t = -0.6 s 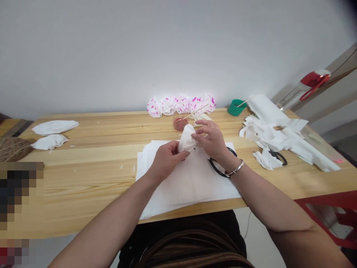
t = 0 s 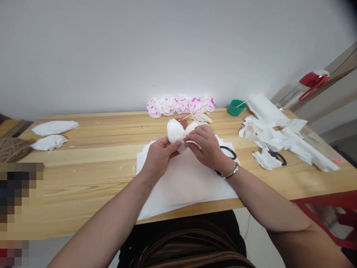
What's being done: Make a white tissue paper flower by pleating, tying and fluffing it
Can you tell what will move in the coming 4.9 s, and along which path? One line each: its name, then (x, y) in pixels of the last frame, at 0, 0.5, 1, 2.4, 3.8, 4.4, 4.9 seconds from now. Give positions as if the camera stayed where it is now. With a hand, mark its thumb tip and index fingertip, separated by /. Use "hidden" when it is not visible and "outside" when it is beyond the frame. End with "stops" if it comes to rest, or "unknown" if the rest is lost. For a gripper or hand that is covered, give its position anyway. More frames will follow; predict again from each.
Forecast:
left hand: (182, 141)/(182, 139) (179, 140)/(182, 140) (182, 142)/(183, 144) (184, 144)/(184, 148) stops
right hand: (188, 142)/(186, 141) (187, 144)/(185, 146) (186, 143)/(186, 147) (187, 144)/(187, 147) (189, 141)/(189, 143) (186, 149)/(184, 142) (188, 145)/(183, 145)

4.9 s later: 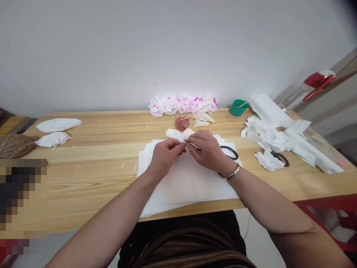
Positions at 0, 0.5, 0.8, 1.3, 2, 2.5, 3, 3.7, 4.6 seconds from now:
right hand: (190, 144)/(185, 144) (191, 142)/(187, 143) (190, 142)/(188, 144) (190, 142)/(188, 144) (189, 144)/(188, 146) (192, 141)/(190, 144) (189, 142)/(191, 141) (193, 136)/(193, 141) (195, 132)/(194, 137)

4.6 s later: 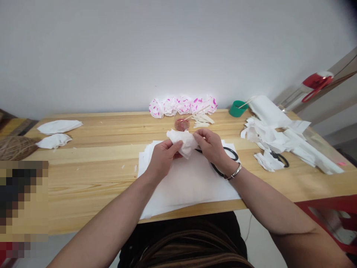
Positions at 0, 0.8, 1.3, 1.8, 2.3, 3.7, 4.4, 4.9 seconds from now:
left hand: (183, 141)/(185, 142) (182, 140)/(186, 148) (181, 138)/(185, 143) (187, 145)/(189, 144) (191, 151)/(189, 147) (178, 136)/(180, 137) (189, 146)/(188, 141) (187, 148)/(186, 142)
right hand: (195, 134)/(194, 138) (190, 139)/(191, 143) (195, 132)/(195, 138) (190, 137)/(196, 145) (190, 137)/(195, 144) (188, 140)/(194, 147) (191, 136)/(195, 142) (195, 132)/(198, 138)

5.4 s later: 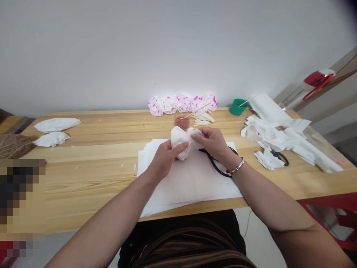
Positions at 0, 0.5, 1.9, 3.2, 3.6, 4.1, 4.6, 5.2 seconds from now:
white pleated tissue paper flower: (184, 141) (184, 140) (185, 132) stops
left hand: (188, 143)/(187, 144) (179, 135)/(181, 136) (185, 142)/(187, 143) (183, 140)/(187, 146) (186, 144)/(189, 145) stops
right hand: (191, 135)/(195, 139) (193, 133)/(196, 137) (189, 143)/(188, 144) (189, 143)/(189, 145) (190, 141)/(190, 144) (189, 143)/(190, 146) (188, 144)/(190, 147) (189, 142)/(189, 145)

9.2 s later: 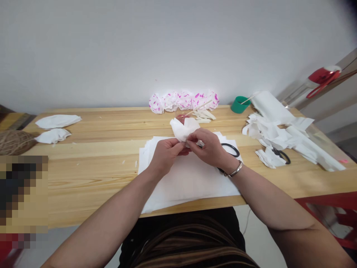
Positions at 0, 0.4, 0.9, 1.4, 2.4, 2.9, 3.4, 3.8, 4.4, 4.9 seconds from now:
white pleated tissue paper flower: (184, 130) (184, 131) (184, 130) (184, 132) (184, 132) (187, 136) (188, 133) (184, 139) (187, 138) (184, 137)
left hand: (189, 142)/(191, 143) (188, 141)/(191, 144) (189, 141)/(191, 143) (188, 141)/(191, 142) (186, 138)/(188, 143) (183, 135)/(188, 140) unknown
right hand: (190, 141)/(190, 144) (191, 141)/(191, 144) (190, 141)/(190, 145) (194, 137)/(193, 138) (189, 140)/(190, 143) (196, 128)/(197, 131) (189, 139)/(191, 139) (188, 139)/(190, 143) (196, 129)/(196, 136) (194, 127)/(195, 133)

